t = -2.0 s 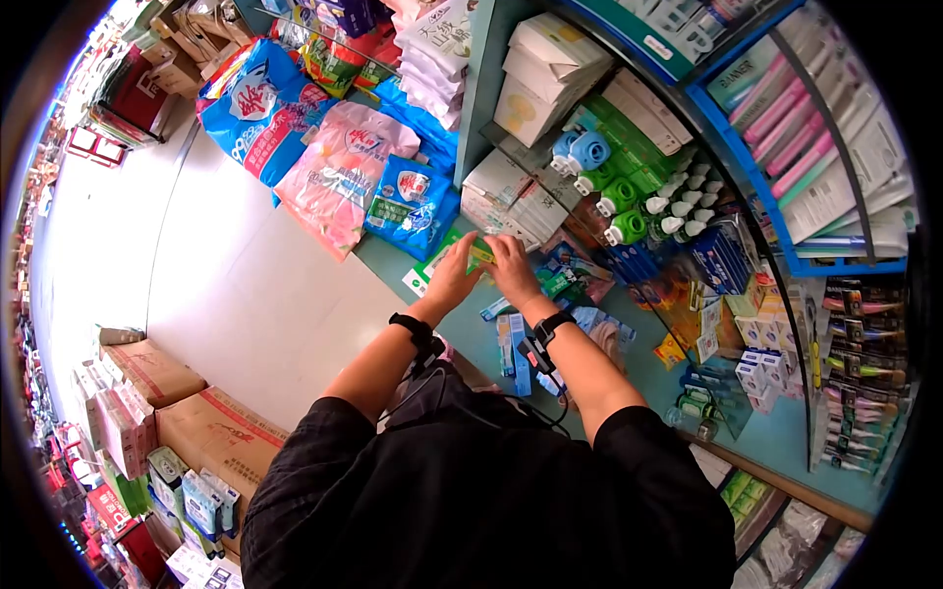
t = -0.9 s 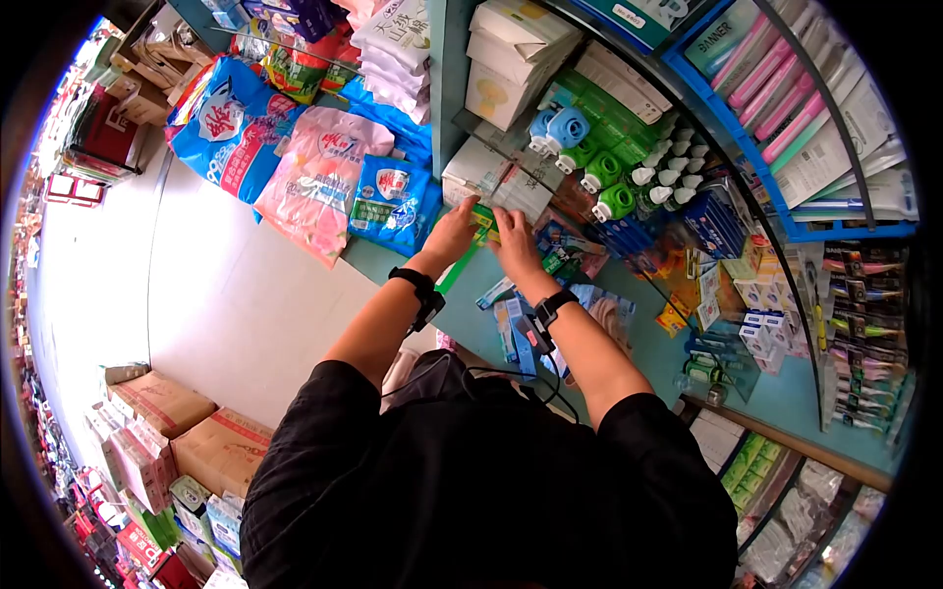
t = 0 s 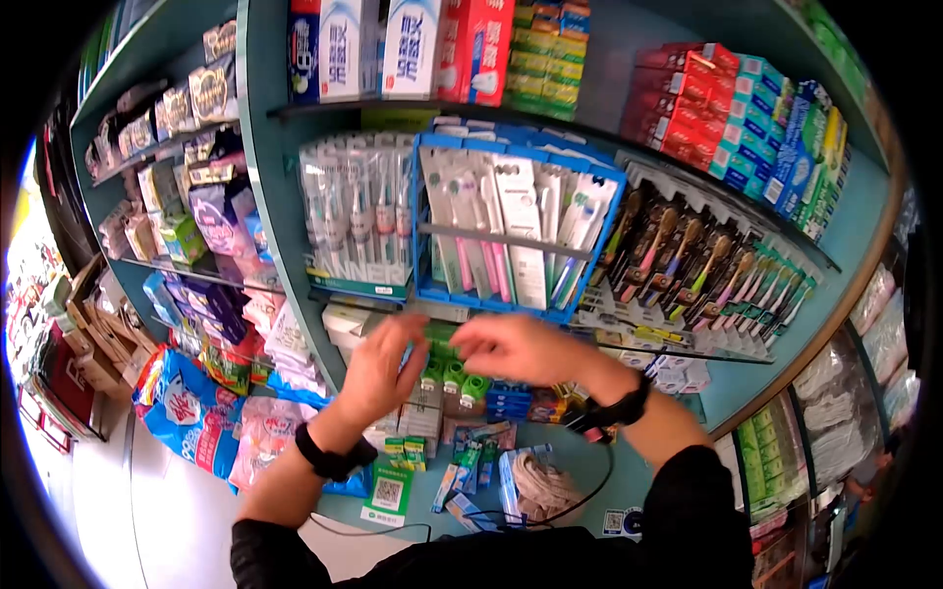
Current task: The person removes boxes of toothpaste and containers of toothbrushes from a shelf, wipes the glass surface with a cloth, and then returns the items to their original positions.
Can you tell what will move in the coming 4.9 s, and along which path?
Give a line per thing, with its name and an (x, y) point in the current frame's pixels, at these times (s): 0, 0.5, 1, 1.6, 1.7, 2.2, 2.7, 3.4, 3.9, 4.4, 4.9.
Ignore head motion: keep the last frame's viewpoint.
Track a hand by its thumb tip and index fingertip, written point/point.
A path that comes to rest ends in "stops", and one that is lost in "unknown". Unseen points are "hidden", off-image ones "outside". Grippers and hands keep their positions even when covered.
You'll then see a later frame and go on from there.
bunch of blue, orange and green toothpaste boxes: (560, 18) (560, 18) (547, 9) (552, 11) (551, 10) (583, 15) (646, 26) (534, 403) (441, 479) (414, 477) (414, 474)
left hand: (421, 346)/(419, 333) (512, 137)/(487, 99) (506, 138)/(478, 104) (507, 136)/(481, 103) (505, 136)/(478, 103) (504, 133)/(478, 103) (507, 132)/(478, 103) (490, 336)/(480, 291) (431, 497)/(419, 467) (419, 489)/(406, 471) (421, 490)/(404, 466)
right hand: (469, 368)/(457, 348) outside (536, 39)/outside (537, 30)/(540, 3) (536, 32)/(535, 4) (585, 6)/outside (688, 10)/outside (599, 389)/(571, 359) (444, 472)/(432, 461) (407, 480)/(409, 463) (415, 477)/(410, 455)

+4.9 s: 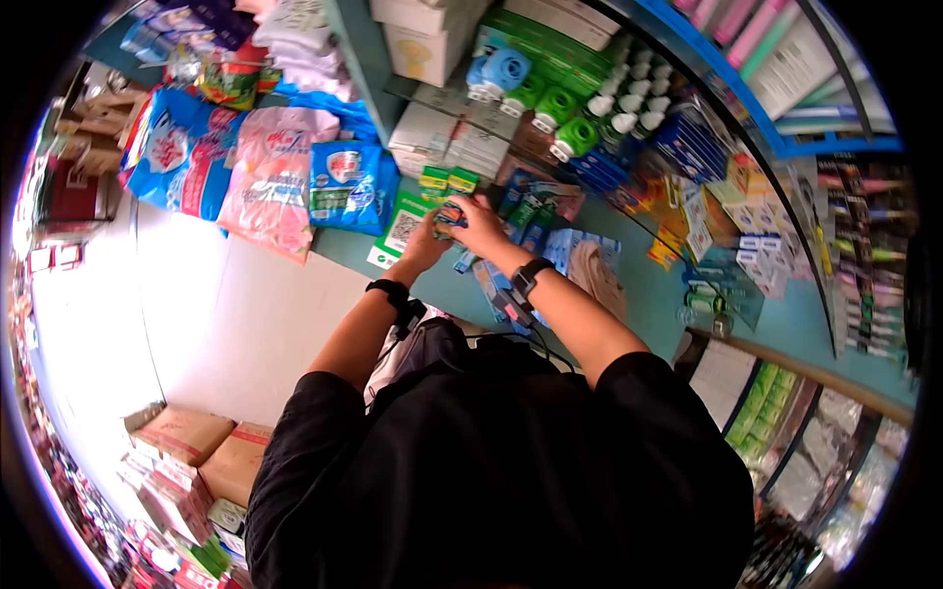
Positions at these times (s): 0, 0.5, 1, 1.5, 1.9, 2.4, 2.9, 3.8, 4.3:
left hand: (451, 244)/(437, 206) (453, 250)/(432, 200) (456, 252)/(430, 206) (446, 240)/(422, 192) (507, 96)/(515, 13) unknown
right hand: (450, 228)/(451, 197) (465, 232)/(467, 200) (497, 219)/(502, 194) (654, 196)/(633, 164) unknown

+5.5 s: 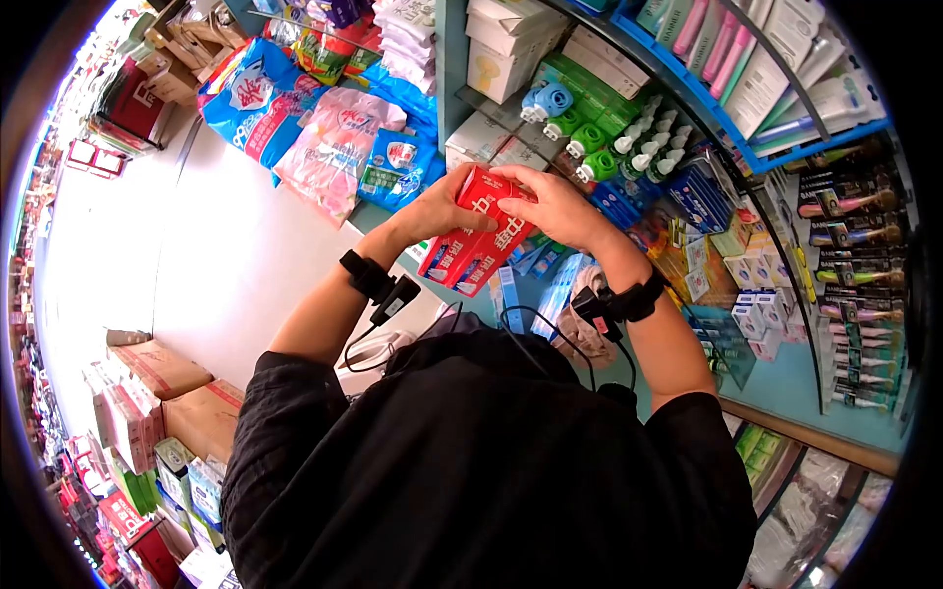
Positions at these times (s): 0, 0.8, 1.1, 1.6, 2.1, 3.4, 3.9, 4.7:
pair of red toothpaste boxes: (479, 231) (424, 204) (431, 213) (432, 215) (431, 217) (444, 227) stops
left hand: (496, 226)/(494, 178) (436, 223)/(419, 180) (442, 232)/(430, 191) (437, 235)/(424, 192) (435, 234)/(427, 193) (434, 234)/(446, 204) (436, 240)/(443, 215) (440, 240)/(446, 213)
right hand: (501, 204)/(494, 177) (431, 210)/(429, 192) (437, 221)/(436, 202) (436, 228)/(435, 197) (434, 230)/(437, 201) (631, 211)/(624, 188) unknown

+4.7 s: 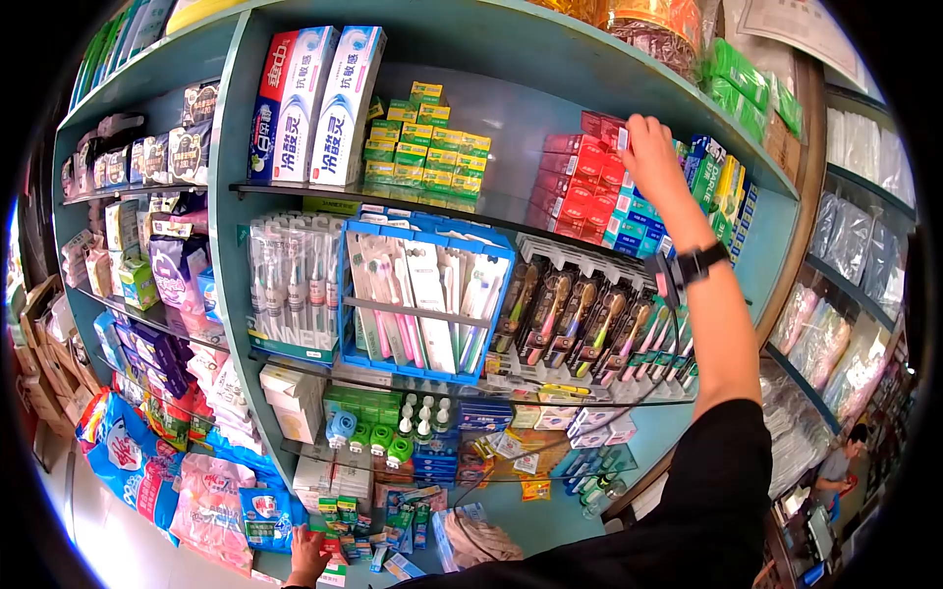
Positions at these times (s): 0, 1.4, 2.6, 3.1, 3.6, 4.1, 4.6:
red Colgate toothpaste box: (607, 131) (370, 534) (439, 425) (647, 128) (611, 126) (595, 132) (606, 133)
left hand: (332, 558)/(323, 537) (316, 531)/(323, 526) (349, 480)/(347, 442) (403, 230)/(398, 180) (415, 236)/(399, 191) stops
right hand: (623, 153)/(629, 124) (404, 507)/(402, 513) (523, 411)/(499, 392) (676, 163)/(688, 141) (617, 131)/(632, 117) (619, 137)/(623, 127) (437, 101)/(459, 71)

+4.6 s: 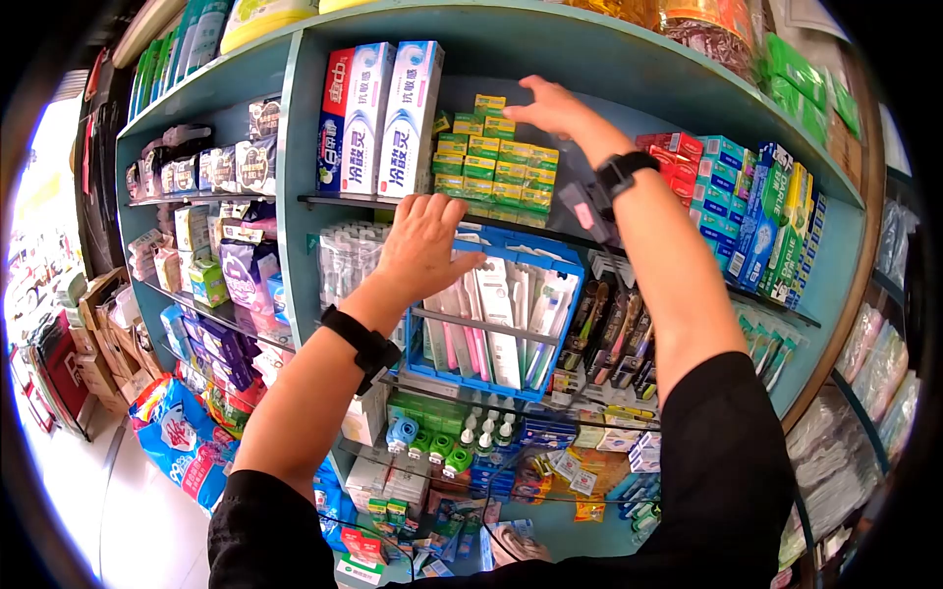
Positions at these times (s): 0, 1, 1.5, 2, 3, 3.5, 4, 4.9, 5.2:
bunch of loose green and yellow Darlie toothpaste boxes: (486, 118) (474, 120) (478, 126) (487, 117) (503, 258) (502, 359) (458, 454) (451, 502) (515, 505)
left hand: (476, 255)/(461, 209) (472, 257)/(456, 208) (470, 258)/(453, 213) (471, 257)/(454, 213) (525, 281)/(548, 259) (552, 393)/(553, 363) (503, 484)/(482, 448) (479, 535)/(478, 520) (526, 543)/(526, 532)
right hand: (500, 114)/(520, 82) (454, 135)/(461, 113) (470, 129)/(492, 115) (482, 115)/(500, 95) (558, 358)/(549, 328) (587, 416)/(596, 385) (523, 479)/(543, 443) (508, 516)/(497, 494) (552, 528)/(537, 514)

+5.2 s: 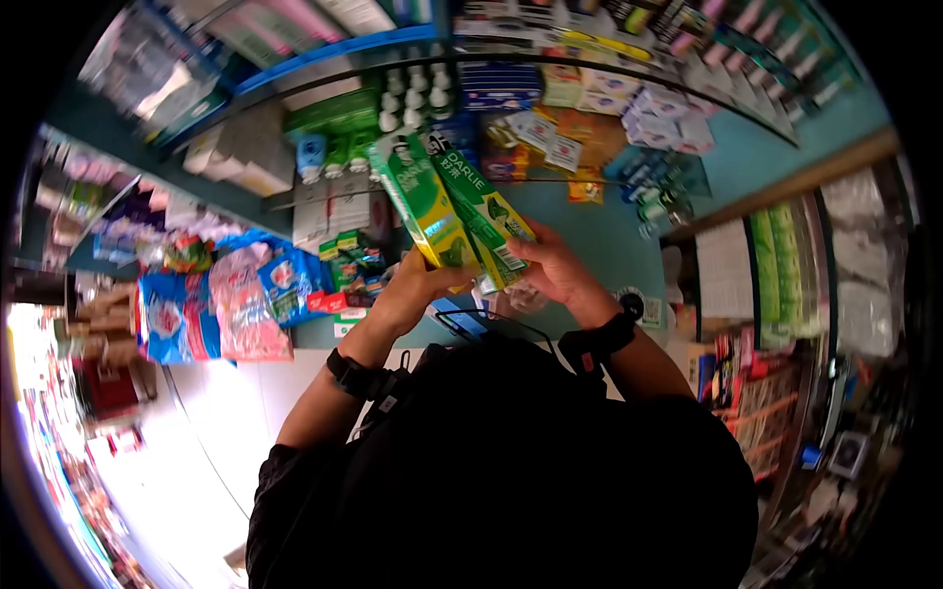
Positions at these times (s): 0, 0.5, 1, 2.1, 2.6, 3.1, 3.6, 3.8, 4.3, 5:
bunch of loose green and yellow Darlie toothpaste boxes: (451, 208) (591, 260) (612, 253) (593, 252) stops
left hand: (472, 272)/(475, 250) (585, 293)/(586, 286) (612, 279)/(603, 270) (590, 284)/(579, 269) (630, 227)/(634, 196) unknown
right hand: (510, 240)/(490, 215) (618, 286)/(605, 271) (629, 265)/(622, 257) (611, 268)/(608, 269) (653, 247)/(652, 248) unknown

